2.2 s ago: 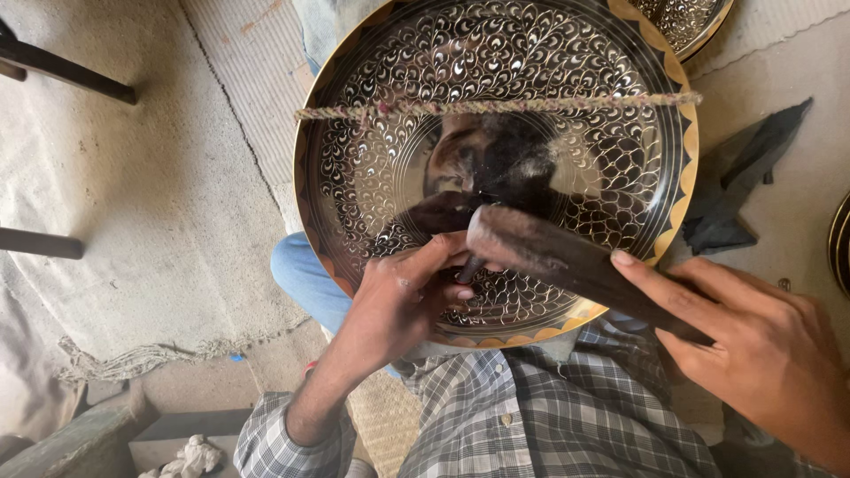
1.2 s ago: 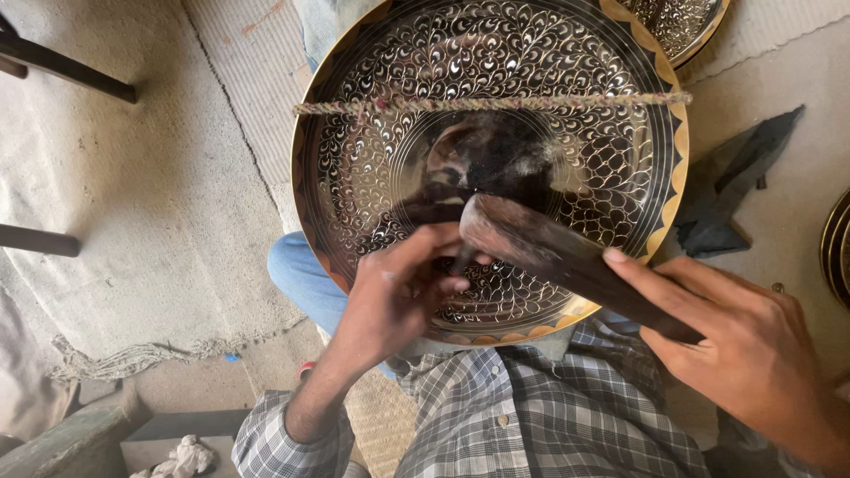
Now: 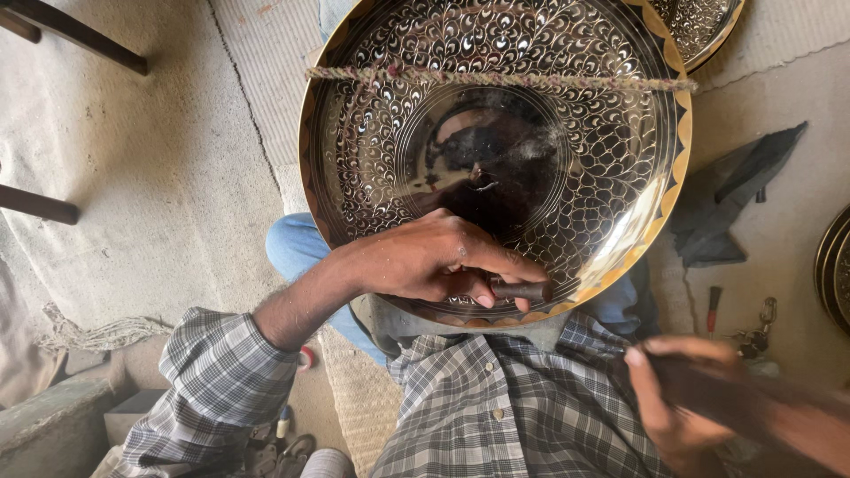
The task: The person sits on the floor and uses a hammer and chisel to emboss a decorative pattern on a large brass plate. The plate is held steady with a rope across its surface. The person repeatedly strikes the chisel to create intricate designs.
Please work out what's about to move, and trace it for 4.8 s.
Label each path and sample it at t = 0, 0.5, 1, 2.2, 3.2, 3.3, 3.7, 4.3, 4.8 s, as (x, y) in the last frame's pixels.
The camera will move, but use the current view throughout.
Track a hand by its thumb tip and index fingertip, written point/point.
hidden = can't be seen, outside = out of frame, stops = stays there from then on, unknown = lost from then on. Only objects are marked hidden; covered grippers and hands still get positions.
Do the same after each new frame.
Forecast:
dark wooden mallet stick: (750, 405) (695, 317) (684, 288) (648, 294) (761, 347) (755, 354) (598, 295) (616, 279) (678, 256)
small metal chisel: (518, 289) (522, 276) (523, 275) (521, 280) (516, 269) (517, 276) (518, 278) (522, 264) (521, 264)
left hand: (481, 290)/(533, 282) (490, 283)/(547, 257) (503, 287)/(549, 257) (505, 294)/(551, 266) (496, 290)/(531, 251) (499, 288)/(536, 256) (492, 294)/(531, 263) (507, 280)/(540, 249) (503, 285)/(536, 245)
right hand: (639, 344)/(700, 336) (615, 341)/(671, 326) (627, 336)/(694, 289) (626, 337)/(676, 284) (670, 347)/(679, 335) (668, 332)/(698, 329) (630, 356)/(647, 295) (635, 339)/(677, 277) (634, 334)/(693, 263)

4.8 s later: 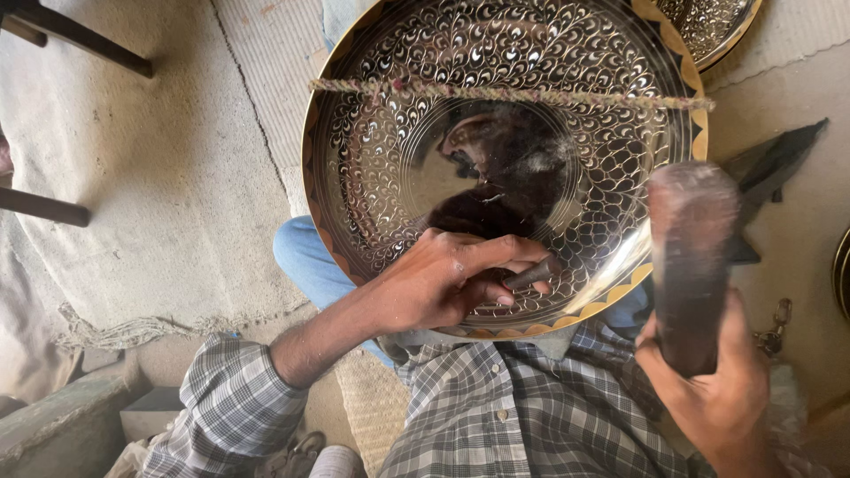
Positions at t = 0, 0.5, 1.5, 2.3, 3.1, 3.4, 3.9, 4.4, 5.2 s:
dark wooden mallet stick: (691, 266) (615, 292) (725, 334) (667, 250) (628, 228) (614, 245) (630, 237) (608, 260) (752, 337)
small metal chisel: (529, 275) (526, 280) (494, 254) (509, 264) (499, 256) (500, 260) (506, 257) (503, 267) (529, 270)
left hand: (510, 296)/(544, 257) (505, 293)/(543, 250) (492, 277)/(497, 230) (497, 292)/(511, 243) (490, 279)/(505, 241) (498, 281)/(504, 239) (499, 282)/(509, 240) (497, 282)/(510, 243) (516, 295)/(548, 252)
right hand: (644, 344)/(706, 274) (646, 349)/(666, 288) (628, 310)/(676, 281) (682, 312)/(725, 230) (690, 294)/(687, 196) (677, 307)/(650, 217) (688, 299)/(687, 196) (693, 309)/(647, 228) (631, 321)/(698, 288)

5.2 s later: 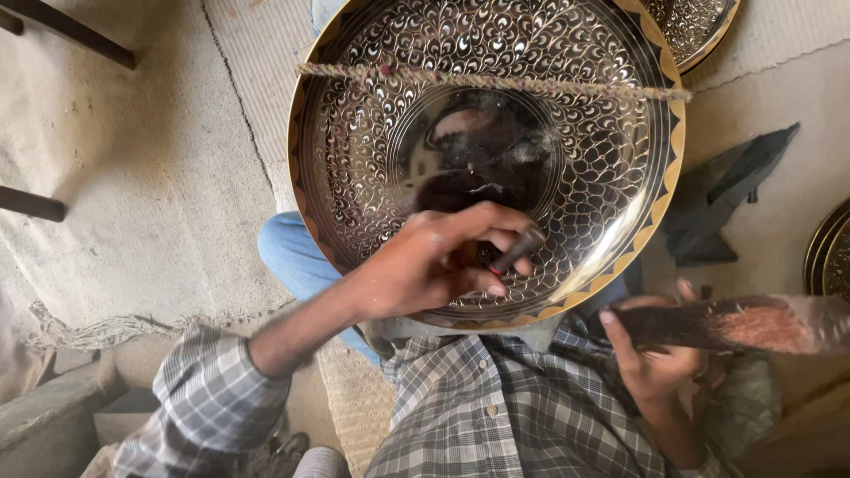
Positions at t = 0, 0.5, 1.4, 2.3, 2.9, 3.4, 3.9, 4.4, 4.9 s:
dark wooden mallet stick: (730, 325) (755, 402) (726, 361) (698, 322) (700, 316) (612, 314) (692, 272) (614, 273) (607, 267)
small metal chisel: (514, 254) (537, 313) (540, 303) (542, 300) (544, 303) (529, 302) (533, 273) (536, 276) (531, 267)
left hand: (502, 280)/(532, 235) (506, 327)/(563, 306) (515, 321)/(574, 291) (511, 309)/(567, 282) (509, 308)/(569, 287) (491, 299)/(560, 288) (515, 295)/(554, 257) (513, 291)/(555, 258) (515, 290)/(546, 255)
right hand: (615, 311)/(679, 278) (645, 364)/(682, 358) (643, 356)/(705, 338) (638, 356)/(693, 318) (638, 353)/(689, 305) (634, 346)/(671, 312) (606, 307)/(660, 274) (634, 331)/(680, 296) (640, 317)/(681, 260)

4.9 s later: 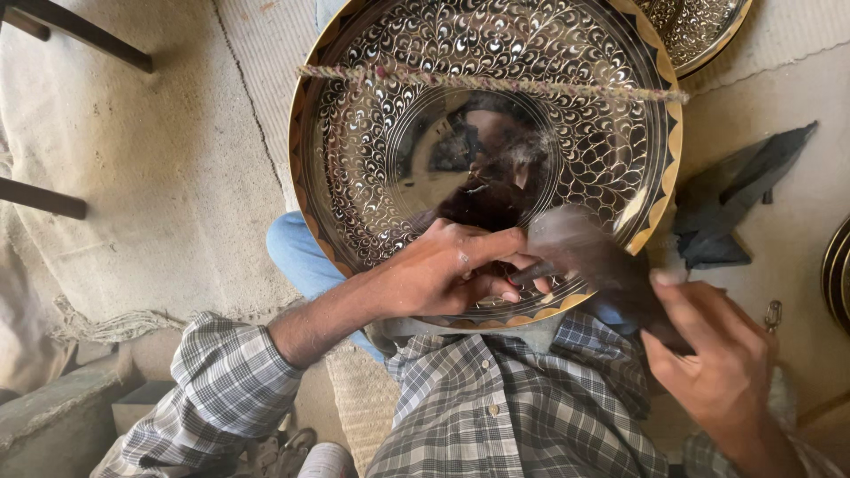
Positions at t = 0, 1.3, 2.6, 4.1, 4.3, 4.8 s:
dark wooden mallet stick: (608, 272) (648, 268) (697, 253) (643, 233) (634, 230) (699, 211)
small metal chisel: (530, 272) (535, 273) (523, 259) (525, 250) (523, 249) (486, 221)
left hand: (514, 295)/(544, 260) (516, 290)/(553, 251) (504, 274)/(535, 239) (510, 271)/(530, 228) (510, 270)/(536, 223) (482, 250)/(493, 207)
right hand: (642, 323)/(682, 265) (645, 323)/(676, 263) (655, 309)/(678, 270) (647, 293)/(676, 214) (652, 291)/(674, 218) (665, 278)/(729, 201)

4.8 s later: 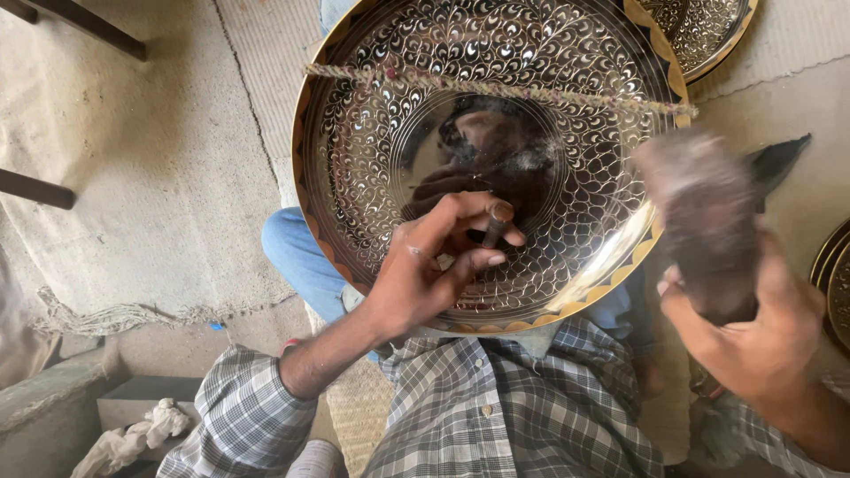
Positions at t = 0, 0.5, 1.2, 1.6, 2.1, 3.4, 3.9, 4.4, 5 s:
dark wooden mallet stick: (707, 223) (808, 278) (607, 226) (584, 236) (665, 195) (767, 282) (622, 221) (600, 227) (599, 238)
small metal chisel: (494, 227) (512, 253) (508, 245) (502, 250) (515, 242) (500, 245) (493, 239) (492, 243) (494, 251)
left hand: (488, 256)/(502, 214) (488, 265)/(520, 233) (503, 266)/(517, 226) (497, 263)/(515, 229) (482, 261)/(512, 227) (475, 263)/(504, 230) (473, 260)/(500, 226) (476, 258)/(499, 218) (481, 264)/(488, 239)
right hand: (668, 288)/(737, 215) (750, 275)/(765, 277) (654, 283)/(670, 196) (661, 277)/(668, 200) (662, 272)/(677, 195) (673, 280)/(669, 268) (657, 283)/(674, 203) (654, 291)/(642, 208) (658, 288)/(661, 205)

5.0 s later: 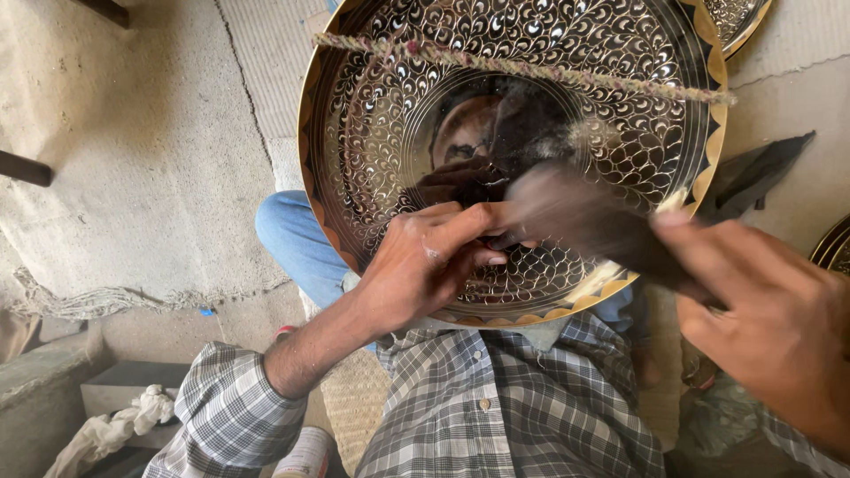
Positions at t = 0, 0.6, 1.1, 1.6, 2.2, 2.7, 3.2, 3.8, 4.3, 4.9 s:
dark wooden mallet stick: (611, 230) (613, 236) (666, 312) (670, 292) (670, 292) (670, 292) (670, 292) (833, 225) outside (659, 245)
small metal chisel: (502, 240) (502, 240) (252, 285) (250, 303) (249, 309) (332, 295) (462, 236) (481, 249) (491, 251) (491, 262)
left hand: (487, 254)/(497, 228) (485, 250)/(509, 222) (288, 283)/(224, 267) (279, 297)/(214, 291) (282, 304)/(220, 297) (364, 302)/(320, 275) (469, 264)/(466, 207) (485, 278)/(493, 234) (483, 274)/(502, 238) (484, 274)/(506, 237)
right hand: (669, 283)/(682, 198) (670, 290)/(685, 208) (642, 318)/(663, 272) (530, 407)/(525, 353) (467, 410)/(445, 320) (527, 477)/(487, 426) (696, 311)/(683, 273) (754, 295)/(775, 268) (713, 339)/(750, 303) (668, 322)/(666, 245)

